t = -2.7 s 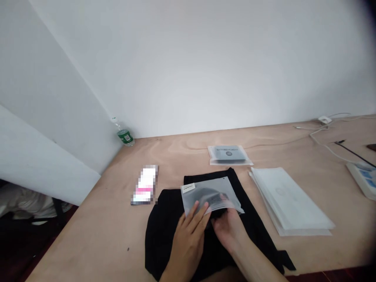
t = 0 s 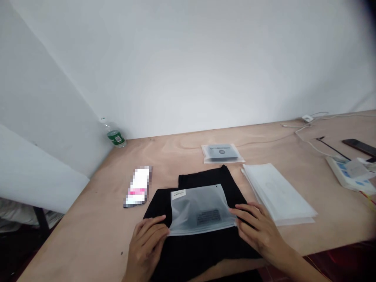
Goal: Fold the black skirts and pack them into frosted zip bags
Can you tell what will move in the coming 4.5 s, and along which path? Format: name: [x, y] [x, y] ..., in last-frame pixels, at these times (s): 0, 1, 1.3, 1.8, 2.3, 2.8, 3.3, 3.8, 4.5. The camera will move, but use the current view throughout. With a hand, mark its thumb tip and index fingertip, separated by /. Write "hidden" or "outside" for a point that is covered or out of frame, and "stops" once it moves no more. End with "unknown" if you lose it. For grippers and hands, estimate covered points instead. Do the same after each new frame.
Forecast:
frosted zip bag with white label: [201, 210] [201, 211] [203, 215] [203, 211] [200, 204] [217, 144] [219, 151] [222, 151] [222, 151]
folded black skirt: [201, 215] [202, 215] [204, 218] [205, 214] [200, 208] [220, 145] [217, 153] hidden hidden
black skirt: [203, 247] [203, 247] [203, 247] [203, 247] [203, 247] [203, 247] [203, 247] [203, 247] [212, 214]
left hand: [164, 231]/[170, 232] [207, 216]/[199, 193] [190, 196]/[188, 187] [184, 177]/[181, 180] [182, 182]/[183, 178] [200, 197]/[198, 182] [213, 223]/[211, 198] [184, 224]/[180, 202] [185, 173]/[182, 170]
right hand: [240, 223]/[236, 227] [204, 213]/[202, 193] [212, 198]/[210, 186] [230, 180]/[229, 167] [206, 225]/[195, 206] [234, 142]/[230, 138] [226, 161]/[222, 159] [217, 206]/[217, 185] [226, 164]/[224, 163]

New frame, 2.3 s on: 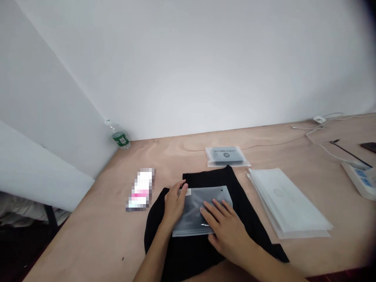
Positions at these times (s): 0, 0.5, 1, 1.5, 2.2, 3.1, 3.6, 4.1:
frosted zip bag with white label: [203, 210] [222, 147] [223, 154] [227, 154] stops
folded black skirt: [203, 214] [225, 149] [221, 156] hidden hidden hidden hidden hidden
black skirt: [203, 251] [203, 251] [203, 251] [203, 251] [215, 224] [217, 233] [216, 237] [213, 233]
left hand: [185, 186]/[186, 182] [204, 203]/[201, 187] [217, 232]/[215, 204] [187, 231]/[183, 207] [188, 176]/[184, 173] [184, 199]/[188, 198] [176, 224]/[184, 214] [150, 268]/[160, 260]
right hand: [209, 233]/[198, 212] [240, 146]/[235, 141] [231, 165]/[227, 162] [221, 212]/[221, 190] [230, 168]/[229, 167] [241, 185]/[234, 180] [244, 203]/[234, 199] [271, 249]/[266, 247]

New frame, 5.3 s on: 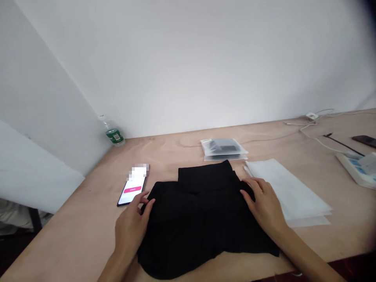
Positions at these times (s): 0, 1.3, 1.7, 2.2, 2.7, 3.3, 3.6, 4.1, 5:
black skirt: [201, 217] [187, 215] [199, 212] [197, 200] [162, 197] [201, 207] [199, 204] [195, 206] [200, 218]
left hand: [152, 200]/[147, 193] [147, 202]/[144, 202] [192, 205]/[195, 206] [192, 200]/[177, 190] [167, 200]/[144, 185] [187, 223]/[196, 216] [191, 227]/[204, 221] [201, 221]/[196, 196] [210, 218]/[199, 192]
right hand: [244, 191]/[242, 182] [176, 232]/[177, 207] [190, 191]/[191, 180] [212, 190]/[207, 176] [217, 200]/[211, 194] [212, 204]/[213, 188] [214, 202]/[210, 185] [191, 210]/[187, 191] [252, 190]/[260, 181]

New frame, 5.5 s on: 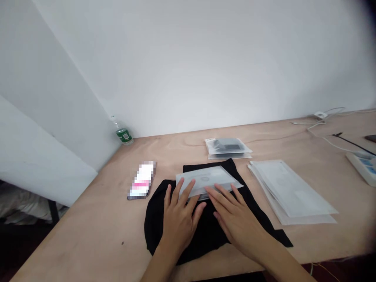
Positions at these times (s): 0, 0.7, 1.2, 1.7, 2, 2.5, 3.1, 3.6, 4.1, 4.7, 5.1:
black skirt: [203, 208] [199, 205] [227, 222] [225, 198] [221, 191] [214, 201] [212, 199] [213, 200] [204, 204] [206, 206] [205, 203]
frosted zip bag with logo: [209, 180] [190, 173] [188, 171] [200, 176] [215, 182] [213, 194] [211, 194] [211, 196] [204, 197] [206, 203] [205, 202]
left hand: [200, 202]/[202, 194] [180, 196]/[186, 182] [179, 192]/[185, 176] [200, 205]/[214, 181] [209, 211]/[227, 190] [206, 218]/[214, 217] [198, 215]/[200, 217] [181, 218]/[186, 220] [178, 220]/[183, 223] [214, 221]/[201, 186] [219, 213]/[205, 185]
right hand: [220, 212]/[205, 196] [201, 190]/[206, 181] [226, 203]/[223, 197] [226, 184]/[223, 179] [222, 183]/[217, 181] [230, 209]/[221, 202] [196, 207]/[195, 183] [191, 227]/[188, 219] [226, 216]/[224, 221] [214, 203]/[213, 181] [206, 201]/[209, 181]

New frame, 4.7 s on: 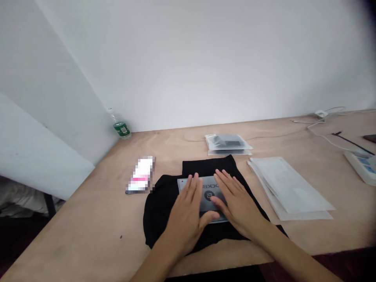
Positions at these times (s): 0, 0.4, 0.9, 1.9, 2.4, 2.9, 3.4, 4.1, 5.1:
black skirt: [209, 201] [207, 201] [206, 201] [226, 131] [222, 139] hidden hidden hidden hidden
frosted zip bag with logo: [207, 198] [206, 198] [206, 199] [224, 129] [223, 138] stops
black skirt: [214, 233] [214, 233] [214, 233] [214, 233] [214, 233] [207, 204] [207, 204] [207, 207] [200, 206]
left hand: [215, 216]/[202, 182] [219, 209]/[206, 181] [212, 208]/[199, 180] [173, 182]/[177, 174] [184, 185]/[186, 180] [183, 161]/[181, 158] [185, 161]/[183, 159] [177, 207]/[184, 201] [156, 196]/[152, 187]
right hand: [215, 199]/[214, 177] [206, 196]/[209, 177] [205, 197]/[209, 177] [239, 123]/[241, 124] [232, 147]/[231, 146] [230, 158]/[232, 157] [238, 159]/[238, 161] [250, 191]/[240, 185] [253, 193]/[253, 179]

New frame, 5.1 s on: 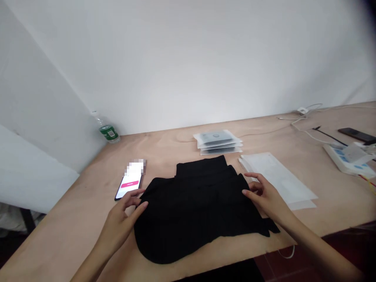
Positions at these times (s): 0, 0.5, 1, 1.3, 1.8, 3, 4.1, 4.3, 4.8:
black skirt: [194, 208] [185, 212] [174, 211] [195, 204] [193, 197] [205, 192] [205, 205] [205, 205] [199, 199]
frosted zip bag with logo: [279, 177] [279, 177] [279, 177] [279, 177] [279, 177] [279, 177] [216, 176] [208, 181] [184, 172]
left hand: [148, 201]/[144, 191] [136, 212]/[132, 206] [144, 199]/[137, 192] [196, 199]/[198, 205] [185, 203]/[173, 192] [202, 210]/[211, 206] [204, 211]/[206, 197] [190, 204]/[193, 192] [169, 197]/[174, 183]
right hand: [245, 191]/[244, 176] [209, 210]/[201, 201] [185, 208]/[179, 203] [201, 187]/[199, 183] [212, 191]/[208, 184] [223, 194]/[222, 182] [234, 203]/[220, 190] [230, 206]/[214, 196] [208, 181]/[213, 178]

